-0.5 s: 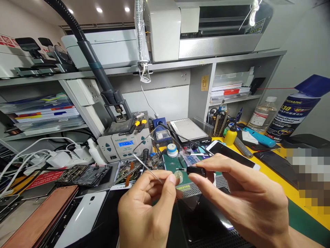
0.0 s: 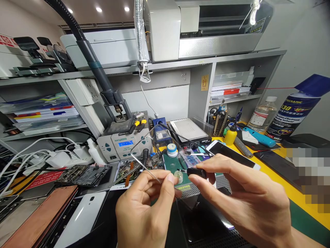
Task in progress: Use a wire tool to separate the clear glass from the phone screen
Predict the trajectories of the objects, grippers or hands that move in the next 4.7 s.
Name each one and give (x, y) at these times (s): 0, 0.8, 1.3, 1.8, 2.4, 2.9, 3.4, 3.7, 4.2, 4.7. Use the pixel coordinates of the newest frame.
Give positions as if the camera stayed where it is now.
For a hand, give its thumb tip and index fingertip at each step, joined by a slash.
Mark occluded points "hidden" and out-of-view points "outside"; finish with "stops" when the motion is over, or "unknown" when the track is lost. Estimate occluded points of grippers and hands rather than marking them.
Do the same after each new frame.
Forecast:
clear glass phone panel: (167, 169) (166, 169) (166, 169) (174, 176) (174, 176) (175, 176) (176, 178) (177, 179) (179, 180) (159, 167)
small black-handled applicator tool: (195, 172) (195, 174) (202, 164) (200, 175) (201, 170) (198, 179) (196, 180) (195, 179) (196, 176) (216, 152)
left hand: (175, 172)/(172, 178) (173, 170)/(169, 175) (172, 168)/(170, 176) (175, 172)/(176, 183) (173, 173)/(173, 184) (174, 174)/(174, 184) (174, 178)/(175, 187) (175, 179)/(176, 187) (179, 181)/(179, 188) (167, 167)/(167, 171)
right hand: (195, 182)/(200, 171) (196, 180)/(200, 174) (203, 172)/(203, 158) (200, 178)/(199, 171) (199, 176)/(193, 167) (197, 181)/(195, 177) (195, 182)/(193, 181) (194, 181)/(192, 180) (195, 179)/(191, 175) (223, 150)/(219, 148)

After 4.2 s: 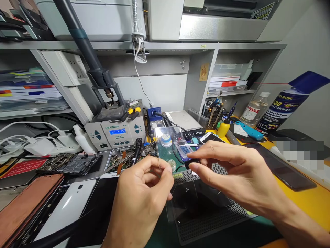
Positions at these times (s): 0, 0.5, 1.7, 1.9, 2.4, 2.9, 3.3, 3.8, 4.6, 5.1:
clear glass phone panel: (174, 167) (153, 155) (122, 142) (121, 143) (119, 145) (120, 144) (124, 146) (142, 152) stops
small black-handled applicator tool: (191, 163) (214, 139) (180, 152) (177, 153) (173, 157) (173, 156) (175, 152) (188, 150) (185, 156) (185, 156)
left hand: (174, 169)/(173, 175) (162, 154)/(162, 158) (131, 140)/(134, 144) (130, 142)/(132, 143) (129, 141)/(133, 144) (130, 141)/(134, 145) (131, 142)/(135, 145) (155, 151)/(153, 154) (158, 154)/(155, 156) (158, 154)/(155, 156)
right hand: (191, 166)/(187, 163) (222, 136)/(217, 136) (179, 154)/(175, 151) (177, 156)/(171, 150) (175, 161)/(167, 157) (174, 157)/(171, 157) (175, 152)/(175, 153) (188, 158)/(188, 146) (186, 163)/(184, 151) (186, 163)/(184, 152)

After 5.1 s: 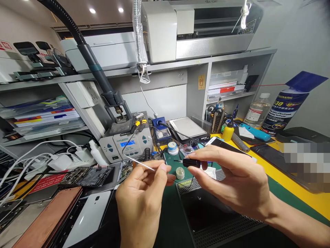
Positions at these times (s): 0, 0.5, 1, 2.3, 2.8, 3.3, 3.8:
small black-handled applicator tool: (191, 163) (192, 163) (192, 165) (191, 172) (190, 175) (190, 179) (191, 182)
left hand: (167, 162)/(164, 165) (165, 162)/(162, 165) (165, 162)/(161, 163) (162, 161)/(157, 162) (161, 160)/(157, 162) stops
right hand: (193, 169)/(190, 159) (193, 170)/(191, 161) (194, 171)/(192, 163) (194, 176)/(190, 169) (195, 178)/(190, 174) (195, 183)/(189, 178) (195, 185)/(190, 182)

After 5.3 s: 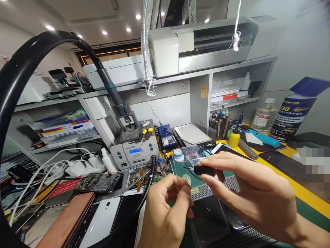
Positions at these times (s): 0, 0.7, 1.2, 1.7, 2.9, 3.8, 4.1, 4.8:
left hand: (192, 182)/(193, 198) (197, 189)/(199, 208) (197, 187)/(199, 210) (197, 188)/(197, 211) (196, 187)/(197, 212) (193, 187)/(194, 206) (192, 187)/(194, 205) (189, 184)/(192, 204)
right hand: (206, 176)/(202, 165) (203, 176)/(200, 168) (203, 175)/(199, 169) (205, 175)/(198, 169) (204, 174)/(199, 167) (205, 175)/(200, 168) (205, 176)/(200, 170) (205, 177)/(202, 173)

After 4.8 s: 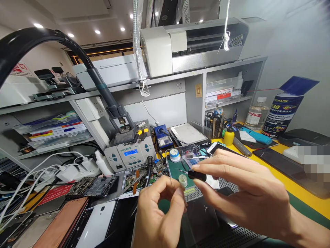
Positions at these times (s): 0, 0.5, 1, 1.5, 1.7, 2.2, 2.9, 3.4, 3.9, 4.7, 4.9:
clear glass phone panel: (184, 190) (183, 188) (181, 187) (181, 186) (180, 186) (180, 184) (181, 185) (181, 185) (180, 185) stops
small black-handled applicator tool: (196, 176) (195, 178) (195, 180) (197, 180) (207, 169) (215, 155) (198, 173) (194, 175) (195, 178) (196, 181) (196, 182)
left hand: (184, 185)/(187, 205) (181, 184)/(185, 201) (179, 183)/(183, 200) (179, 182)/(182, 199) (179, 181)/(183, 195) (177, 179)/(180, 192) (179, 180)/(182, 195) (179, 181)/(182, 197) (178, 181)/(181, 194) (177, 179)/(179, 193) (176, 179)/(179, 192)
right hand: (199, 178)/(195, 173) (199, 178)/(194, 175) (198, 182)/(193, 178) (202, 181)/(196, 178) (207, 168)/(208, 165) (219, 153)/(213, 150) (203, 180)/(198, 172) (200, 181)/(194, 175) (202, 183)/(195, 179) (204, 188)/(194, 181) (204, 186)/(192, 182)

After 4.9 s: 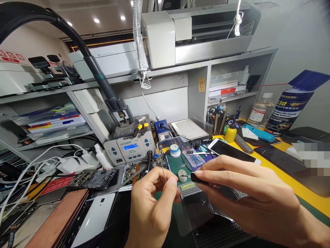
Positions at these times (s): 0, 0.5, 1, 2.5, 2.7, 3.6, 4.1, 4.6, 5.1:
clear glass phone panel: (179, 180) (179, 179) (181, 180) (182, 181) (165, 170) (155, 174) (156, 174) (162, 170) (180, 182)
small black-handled applicator tool: (197, 178) (200, 174) (196, 174) (204, 172) (211, 157) (182, 164) (182, 163) (185, 161) (192, 162)
left hand: (177, 175)/(179, 187) (177, 174)/(180, 190) (180, 176)/(181, 192) (179, 177)/(182, 193) (164, 171)/(167, 180) (152, 171)/(155, 178) (153, 171)/(156, 179) (157, 169)/(160, 177) (179, 175)/(180, 191)
right hand: (206, 182)/(194, 178) (208, 180)/(198, 175) (204, 180)/(193, 174) (209, 177)/(203, 170) (212, 160)/(209, 157) (183, 167)/(176, 163) (183, 166)/(179, 165) (185, 160)/(186, 161) (194, 170)/(195, 156)

